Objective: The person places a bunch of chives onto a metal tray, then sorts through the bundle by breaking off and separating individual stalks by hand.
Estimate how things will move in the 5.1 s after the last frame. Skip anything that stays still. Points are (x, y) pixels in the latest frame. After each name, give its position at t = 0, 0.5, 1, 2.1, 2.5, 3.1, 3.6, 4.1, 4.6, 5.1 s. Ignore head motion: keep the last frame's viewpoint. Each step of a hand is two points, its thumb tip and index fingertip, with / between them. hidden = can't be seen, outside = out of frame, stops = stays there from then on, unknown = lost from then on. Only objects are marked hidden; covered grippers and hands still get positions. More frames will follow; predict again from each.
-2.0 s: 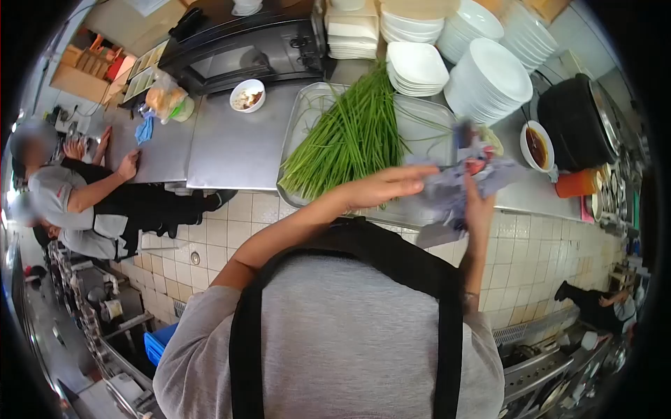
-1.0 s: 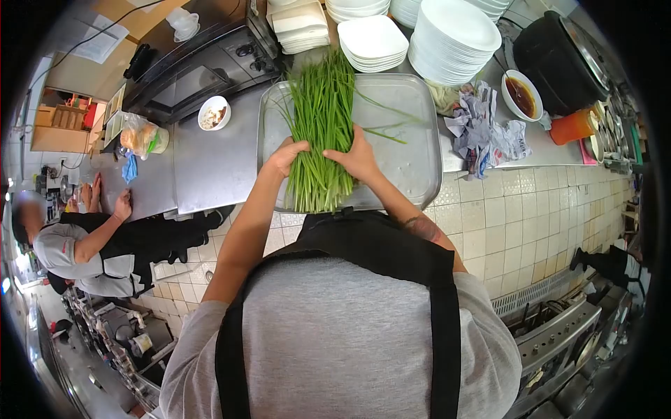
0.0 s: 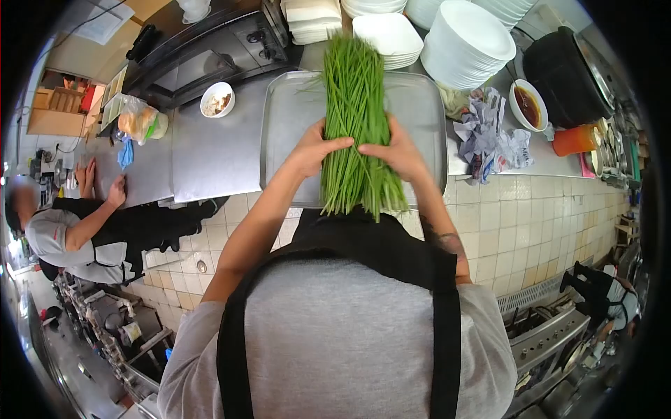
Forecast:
bunch of green chives: (356, 126) (364, 128) (295, 127) (295, 126) (296, 127) (296, 123) (385, 108) (371, 121) stops
metal tray: (353, 139) (353, 139) (353, 139) (353, 139) (353, 139) (353, 139) (353, 139) (349, 139) (326, 140) (326, 140)
left hand: (352, 138)/(348, 123) (283, 140)/(256, 130) (258, 151)/(255, 143) (289, 168)/(277, 143) (293, 172)/(282, 161) (296, 144)/(265, 148) (400, 148)/(375, 123) (261, 157)/(253, 150) (276, 144)/(270, 132) (320, 142)/(322, 126)
right hand: (362, 146)/(373, 111) (404, 137)/(421, 125) (291, 164)/(309, 132) (460, 144)/(497, 127) (340, 181)/(347, 183) (293, 142)/(301, 140) (404, 121)/(396, 129) (424, 145)/(428, 137) (400, 142)/(404, 129) (426, 158)/(429, 147)

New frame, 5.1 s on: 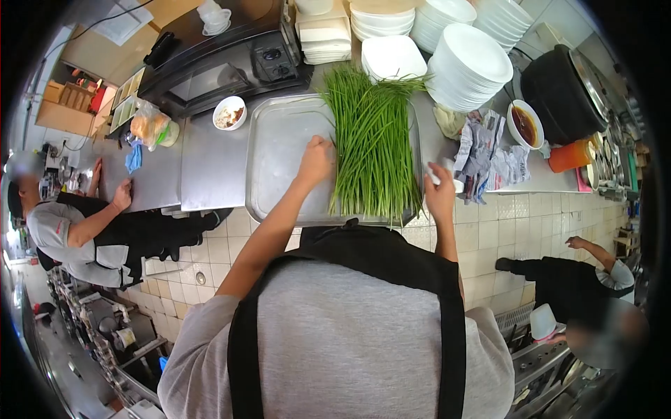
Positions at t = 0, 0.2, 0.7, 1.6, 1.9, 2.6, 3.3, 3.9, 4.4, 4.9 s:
crumpled newspaper with red print: (478, 153) (482, 143) (494, 143) (444, 158) (444, 158) (437, 143) (433, 142) (435, 148) stops
crumpled newspaper sheet: (510, 167) (510, 167) (510, 167) (510, 167) (510, 167) (510, 167) (484, 145) (479, 149) stops
pale green cloth: (449, 122) (449, 122) (449, 122) (464, 123) (489, 123) (517, 142) (519, 156) stops
single chive stalk: hidden hidden hidden hidden hidden hidden hidden hidden (366, 145) (328, 121)
left hand: (328, 159)/(330, 144) (332, 166)/(330, 134) (332, 147)/(331, 144) (291, 143)/(291, 144) (383, 133)/(384, 131) (437, 166)/(436, 165) (440, 152)/(442, 142) (345, 185)/(343, 186) (367, 168)/(376, 155) (352, 177)/(350, 151)
right hand: (427, 176)/(430, 166) (469, 157)/(500, 152) (489, 158)/(501, 156) (478, 120)/(483, 119) (539, 119)/(541, 120) (534, 146)/(535, 144) (446, 163)/(450, 149) (370, 186)/(379, 187) (366, 207)/(370, 205) (359, 187)/(357, 186)

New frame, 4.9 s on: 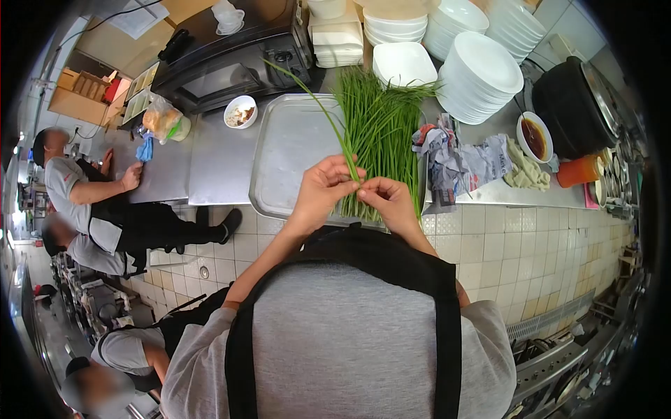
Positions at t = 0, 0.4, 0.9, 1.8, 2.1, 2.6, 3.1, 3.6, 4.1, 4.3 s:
single chive stalk: (333, 126) (328, 143) (355, 150) (337, 144) (329, 148) (329, 163) (314, 144) (314, 153) (332, 140) (322, 159)
left hand: (353, 182)/(353, 156) (348, 178)/(347, 162) (351, 194)/(355, 186) (348, 163)/(351, 160) (347, 162)/(348, 163) (340, 176)/(346, 186) (354, 166)/(364, 165) (349, 168)/(356, 166) (359, 177)/(360, 175) (355, 174)/(356, 170)
right hand: (361, 193)/(359, 191) (364, 183)/(360, 185) (372, 179)/(367, 178) (370, 183)/(367, 179) (370, 183)/(373, 176) (383, 172)/(384, 170) (372, 175)/(369, 176) (368, 176)/(366, 177) (365, 179)/(363, 183) (372, 173)/(369, 175)

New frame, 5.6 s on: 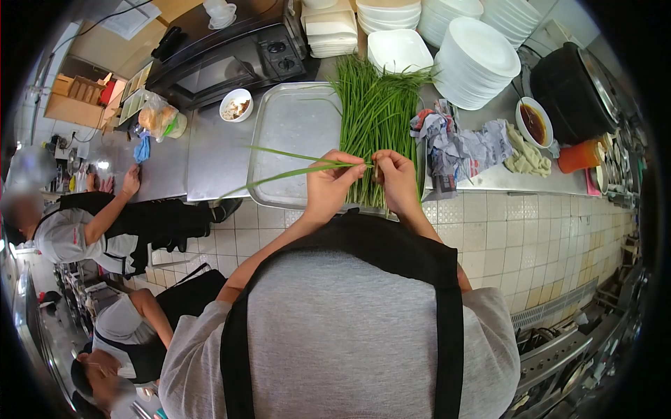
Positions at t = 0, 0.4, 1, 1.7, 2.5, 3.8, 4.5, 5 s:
single chive stalk: (309, 166) (299, 150) (300, 143) (289, 140) (277, 144) stops
single chive stalk: hidden hidden hidden hidden (354, 130) (284, 140) (280, 140) (275, 145)
left hand: (361, 166)/(360, 161) (349, 158)/(348, 152) (333, 154)/(333, 146) (276, 169)/(263, 165) (365, 176)/(374, 173) (290, 179)/(280, 183) (274, 173)/(272, 158) (298, 168)/(294, 155)
right hand: (378, 155)/(372, 159) (360, 170)/(358, 172) (413, 144)/(410, 143) (409, 189)/(417, 192) (374, 193)/(379, 191) (504, 142)/(509, 138) (457, 142)/(459, 133) (411, 182)/(417, 181)

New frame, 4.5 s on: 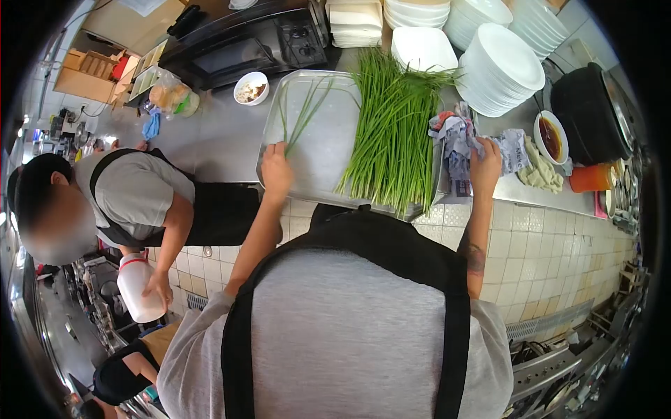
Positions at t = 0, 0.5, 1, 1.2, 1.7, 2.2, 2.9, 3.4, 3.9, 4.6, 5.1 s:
single chive stalk: hidden hidden (387, 152) (376, 150) (384, 173) (372, 154) (361, 162) (341, 145) (346, 139) (309, 119) (304, 124)
left hand: (286, 160)/(285, 146) (311, 158)/(309, 144) (382, 164)/(389, 161) (373, 158)/(378, 160) (370, 157)/(377, 156) (362, 158)/(371, 156) (345, 150)/(354, 146) (363, 160)/(372, 158) (369, 159)/(377, 156) (319, 145)/(321, 142) (294, 157)/(280, 148)
right hand: (476, 148)/(478, 140) (426, 184)/(432, 184) (388, 173)/(385, 175) (396, 172)/(397, 169) (398, 181)/(386, 175) (376, 184)/(373, 172) (375, 188)/(375, 185) (377, 186)/(379, 183) (386, 172)/(382, 175) (483, 136)/(489, 130) (424, 193)/(431, 194)

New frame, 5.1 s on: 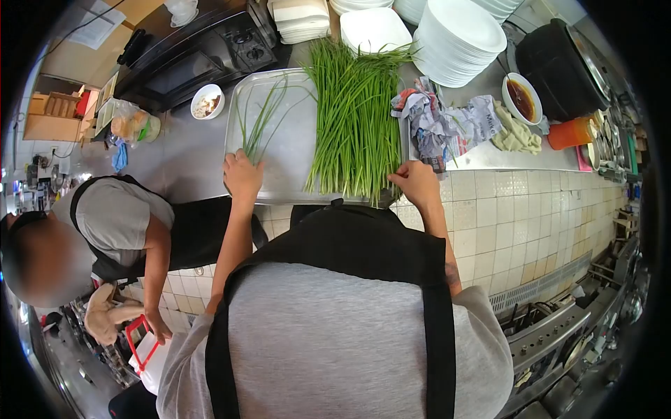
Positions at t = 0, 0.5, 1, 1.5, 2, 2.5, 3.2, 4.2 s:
single chive stalk: hidden (383, 152) (302, 130) (287, 120) (264, 100) (256, 127) (260, 120) (254, 137)
left hand: (258, 164)/(242, 156) (276, 147)/(266, 132) (318, 156)/(337, 139) (327, 150)/(340, 153) (296, 141)/(311, 141) (243, 176)/(239, 168) (253, 161)/(246, 147) (336, 160)/(342, 141)
right hand: (395, 176)/(402, 176) (385, 181)/(389, 182) (345, 180)/(343, 182) (353, 163)/(346, 167) (410, 126)/(406, 123) (442, 127)/(449, 120) (395, 164)/(400, 164) (352, 187)/(358, 188)

